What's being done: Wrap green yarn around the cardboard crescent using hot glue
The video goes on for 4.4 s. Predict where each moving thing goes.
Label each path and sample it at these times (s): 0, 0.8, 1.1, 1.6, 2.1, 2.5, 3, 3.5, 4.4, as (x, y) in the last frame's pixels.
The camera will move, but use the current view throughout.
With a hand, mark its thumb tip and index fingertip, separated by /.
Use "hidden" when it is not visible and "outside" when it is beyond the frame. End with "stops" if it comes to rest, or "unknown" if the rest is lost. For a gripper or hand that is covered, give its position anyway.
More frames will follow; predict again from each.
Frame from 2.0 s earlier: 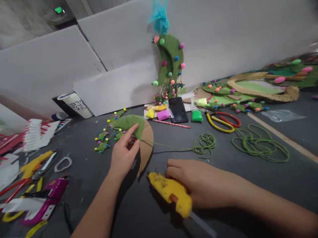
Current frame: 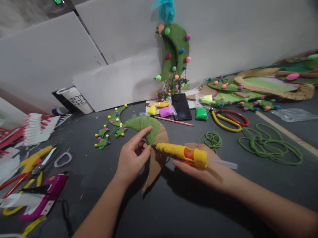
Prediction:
cardboard crescent partly wrapped in green yarn: (157, 138) (158, 140) (158, 141) (158, 141) (158, 141) (159, 142) (160, 143) (138, 135) (168, 151)
yellow hot glue gun: (184, 153) (187, 147) (188, 144) (189, 142) (190, 141) (191, 139) (196, 132) (175, 186) (181, 188)
small bundle of green yarn: (212, 139) (212, 139) (212, 139) (212, 139) (212, 139) (212, 139) (212, 139) (212, 139) (218, 138)
left hand: (149, 146)/(150, 129) (149, 147)/(151, 129) (148, 147)/(151, 130) (149, 148)/(150, 130) (149, 148)/(151, 130) (150, 148)/(151, 131) (150, 149)/(153, 132) (133, 139)/(130, 124) (161, 158)/(167, 139)
right hand: (174, 161)/(186, 170) (176, 156)/(184, 165) (177, 153)/(185, 162) (179, 150)/(188, 159) (180, 147)/(193, 159) (181, 146)/(194, 158) (184, 136)/(189, 148) (177, 190)/(180, 184) (179, 159)/(182, 163)

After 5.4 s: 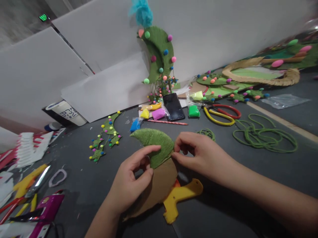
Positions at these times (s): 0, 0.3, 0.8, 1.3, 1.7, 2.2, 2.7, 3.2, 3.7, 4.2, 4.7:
left hand: (151, 169)/(158, 150) (150, 167)/(158, 149) (151, 169)/(159, 150) (152, 170)/(162, 152) (159, 166)/(162, 153) (157, 164)/(161, 154) (156, 168)/(161, 154) (158, 164)/(159, 158) (158, 163)/(155, 158) (156, 164)/(154, 159) (160, 163)/(153, 158)
right hand: (176, 154)/(180, 157) (178, 153)/(182, 155) (178, 153)/(183, 155) (178, 153)/(177, 147) (179, 155)/(179, 153) (177, 157)/(179, 155) (176, 158)/(180, 156) (174, 160)/(178, 158) (175, 160)/(174, 156) (178, 160)/(178, 165) (176, 163)/(177, 166)

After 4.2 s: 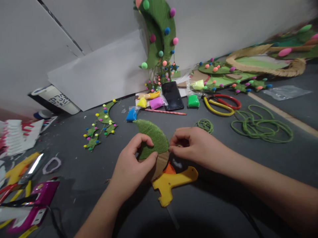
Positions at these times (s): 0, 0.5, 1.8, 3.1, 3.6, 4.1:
cardboard crescent partly wrapped in green yarn: (158, 150) (157, 149) (165, 137) (159, 132) (176, 122) (170, 127)
small bundle of green yarn: (205, 126) (205, 127) (209, 144) (215, 121) hidden hidden
left hand: (152, 153)/(150, 148) (156, 152)/(149, 147) (162, 133)/(147, 126) (164, 144)/(149, 121) (162, 143)/(170, 138) (165, 149)/(168, 138)
right hand: (175, 149)/(175, 154) (172, 152)/(173, 155) (179, 136)/(182, 136) (178, 146)/(174, 152) (176, 148)/(174, 151) (176, 142)/(175, 144)

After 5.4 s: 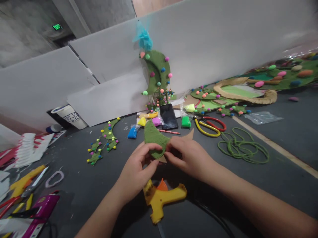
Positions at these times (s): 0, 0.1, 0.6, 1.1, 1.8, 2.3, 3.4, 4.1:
cardboard crescent partly wrapped in green yarn: (162, 144) (162, 145) (158, 150) (158, 153) (158, 151) (146, 140) stops
yellow hot glue gun: (161, 197) (161, 197) (161, 197) (161, 197) (161, 197) (156, 196) (169, 151) (166, 152)
left hand: (157, 160)/(162, 151) (156, 161)/(162, 152) (152, 169)/(159, 159) (151, 171)/(160, 161) (151, 163)/(155, 157) (140, 149)/(141, 143) (139, 152)/(136, 139) (139, 152)/(136, 139)
right hand: (168, 154)/(169, 156) (168, 155)/(169, 157) (166, 161)/(167, 164) (165, 163)/(166, 166) (166, 159)/(167, 161) (167, 181)/(162, 177) (161, 161)/(164, 163) (160, 164)/(168, 170)

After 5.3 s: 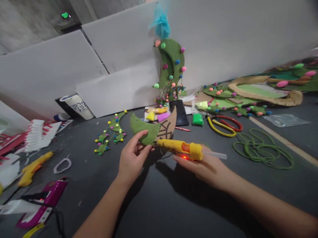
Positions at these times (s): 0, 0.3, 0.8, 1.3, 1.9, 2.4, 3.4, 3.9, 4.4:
cardboard crescent partly wrapped in green yarn: (156, 132) (156, 132) (154, 133) (152, 134) (170, 144) (170, 146) stops
yellow hot glue gun: (182, 148) (183, 146) (186, 142) (166, 194) (172, 194) stops
left hand: (151, 145)/(147, 132) (151, 145)/(147, 132) (150, 143)/(145, 132) (149, 143)/(144, 131) (162, 158)/(163, 143) (161, 159)/(163, 144) (161, 157)/(162, 138) (161, 157)/(161, 138) (163, 155)/(161, 140)
right hand: (175, 158)/(181, 166) (176, 155)/(180, 163) (179, 152)/(183, 155) (174, 199)/(170, 187) (178, 160)/(178, 162) (180, 151)/(182, 155) (180, 149)/(182, 151) stops

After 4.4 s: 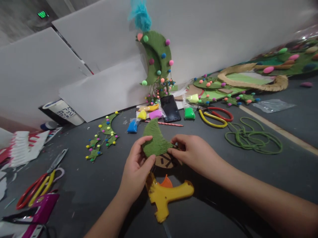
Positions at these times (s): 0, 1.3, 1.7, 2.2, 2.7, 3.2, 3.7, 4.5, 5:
cardboard crescent partly wrapped in green yarn: (160, 147) (160, 146) (159, 151) (158, 152) (155, 152) (155, 150) (154, 149) stops
left hand: (154, 155)/(151, 140) (153, 152)/(151, 139) (158, 159)/(161, 148) (155, 159)/(160, 150) (152, 158)/(156, 150) (156, 157)/(156, 150) (153, 155)/(152, 148) (153, 157)/(152, 149) (154, 159)/(157, 150)
right hand: (172, 150)/(173, 150) (172, 149)/(174, 150) (171, 153)/(172, 153) (170, 155)/(172, 155) (170, 152)/(168, 149) (171, 153)/(170, 154) (169, 152)/(166, 153) (170, 150)/(168, 152) (168, 153)/(169, 157)

